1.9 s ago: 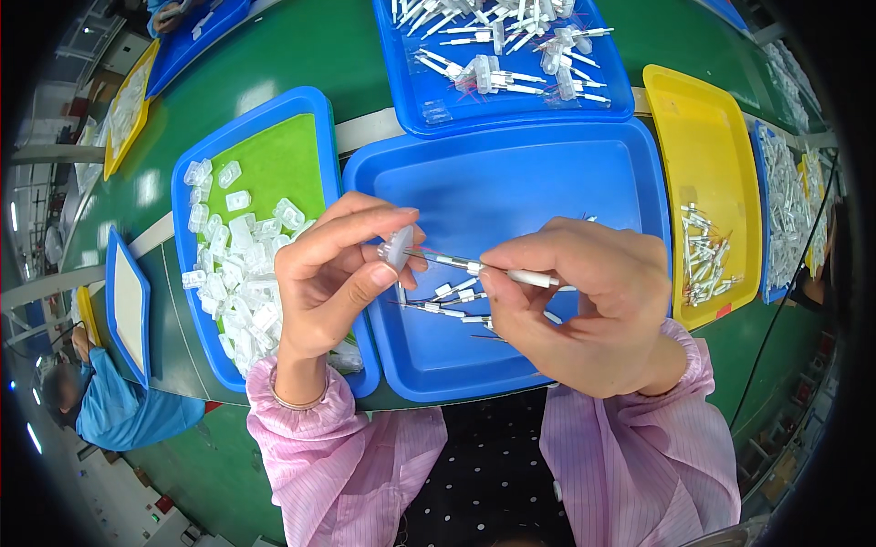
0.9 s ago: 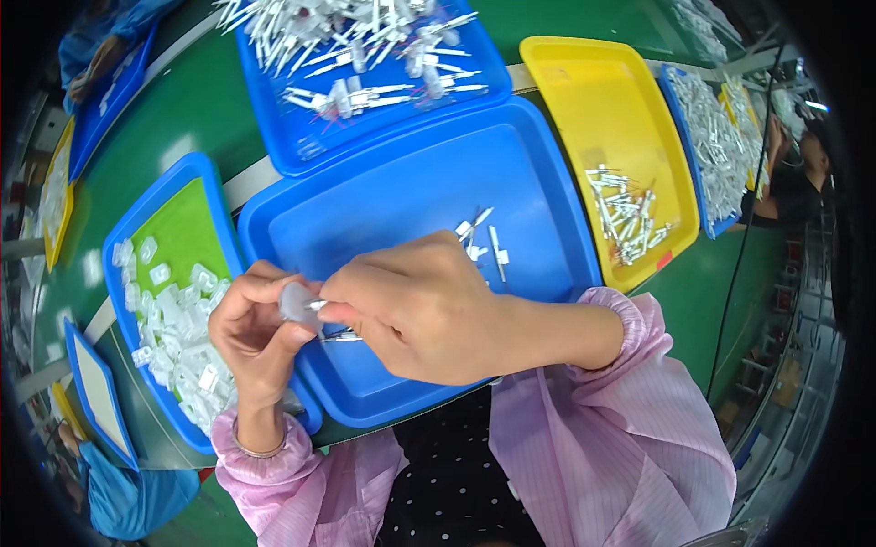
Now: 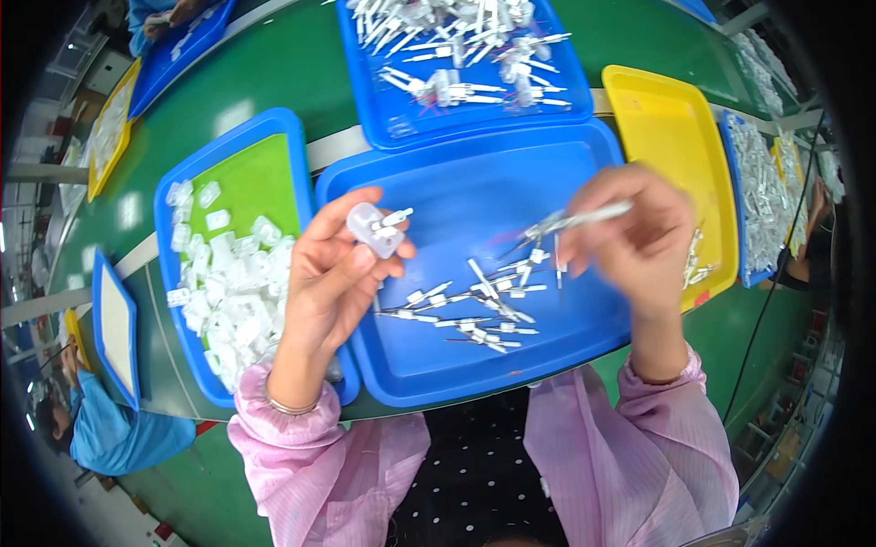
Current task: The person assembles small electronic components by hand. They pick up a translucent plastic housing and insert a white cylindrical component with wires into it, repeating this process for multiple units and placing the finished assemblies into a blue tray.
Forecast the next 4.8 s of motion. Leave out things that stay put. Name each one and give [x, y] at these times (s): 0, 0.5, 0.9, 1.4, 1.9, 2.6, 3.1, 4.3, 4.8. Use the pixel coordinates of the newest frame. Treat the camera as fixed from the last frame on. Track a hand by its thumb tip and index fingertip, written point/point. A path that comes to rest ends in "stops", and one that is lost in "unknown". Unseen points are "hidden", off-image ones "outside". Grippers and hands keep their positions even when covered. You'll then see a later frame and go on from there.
translucent plastic housing: [372, 230] [377, 241] [391, 251] [400, 247] [419, 236] [452, 104] stops
white wired cylindrical component: [396, 219] [426, 233] [445, 252] [461, 238] [485, 221] [483, 93] stops
white wired cylindrical component: [589, 216] [516, 224] [475, 270] [473, 252] [489, 236] [485, 105] stops
translucent plastic housing: [267, 230] [267, 230] [267, 230] [267, 230] [267, 230] [260, 199] [297, 215] [379, 260] [382, 266]
white wired cylindrical component: [376, 301] [376, 301] [376, 301] [376, 301] [376, 301] [376, 301] [416, 253] [430, 248] [414, 262]
left hand: [367, 250]/[373, 188] [371, 264]/[380, 197] [393, 274]/[392, 205] [406, 269]/[396, 228] [389, 249]/[378, 200] [275, 208]/[264, 195] [277, 216]/[291, 174] [378, 278]/[387, 216] [387, 283]/[381, 244]
right hand: [584, 233]/[584, 204] [491, 237]/[489, 211] [457, 272]/[456, 254] [438, 261]/[432, 245] [451, 249]/[451, 237] [403, 265]/[396, 257] [420, 258]/[408, 247] [457, 252]/[448, 237] [437, 265]/[434, 255]

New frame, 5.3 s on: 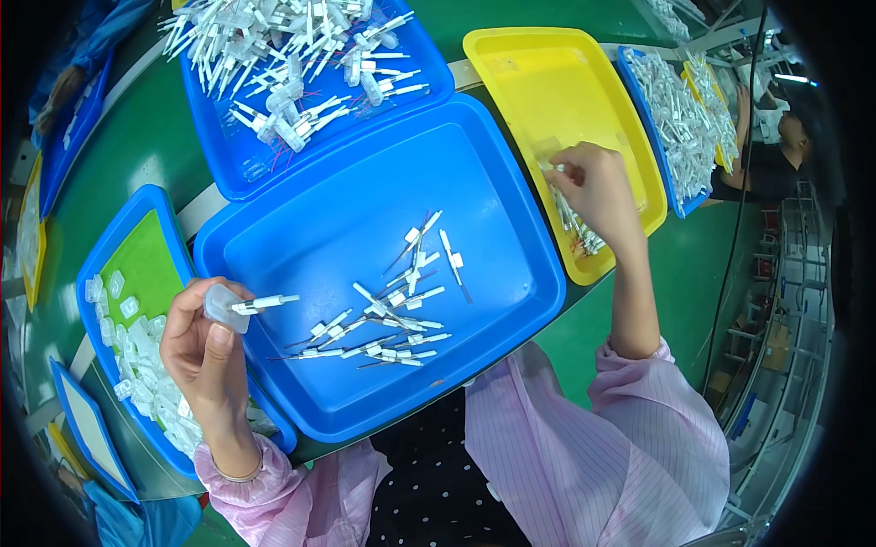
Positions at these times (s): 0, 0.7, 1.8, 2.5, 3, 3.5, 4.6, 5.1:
translucent plastic housing: [226, 308] [222, 310] [217, 323] [234, 331] [253, 145] [189, 157] stops
white wired cylindrical component: [267, 302] [248, 295] [278, 311] [294, 310] [243, 112] [194, 127] stops
white wired cylindrical component: [556, 168] [289, 298] [268, 342] [290, 326] [234, 108] [183, 131] stops
translucent plastic housing: [129, 306] [129, 306] [129, 306] [129, 306] [130, 303] [162, 301] [230, 325] [238, 329]
white wired cylindrical component: [330, 324] [330, 324] [330, 324] [330, 324] [330, 324] [323, 327] [312, 310] [309, 316]
left hand: [224, 332]/[218, 281] [232, 330]/[235, 272] [246, 339]/[238, 284] [289, 346]/[258, 305] [139, 312]/[123, 296] [155, 295]/[157, 280] [224, 338]/[217, 277] [251, 342]/[232, 304]
right hand: [564, 169]/[563, 165] [329, 304]/[314, 276] [315, 333]/[298, 323] [299, 320]/[296, 313] [280, 105]/[302, 105] [358, 346]/[354, 341] [331, 312]/[293, 308] [336, 319]/[292, 309]

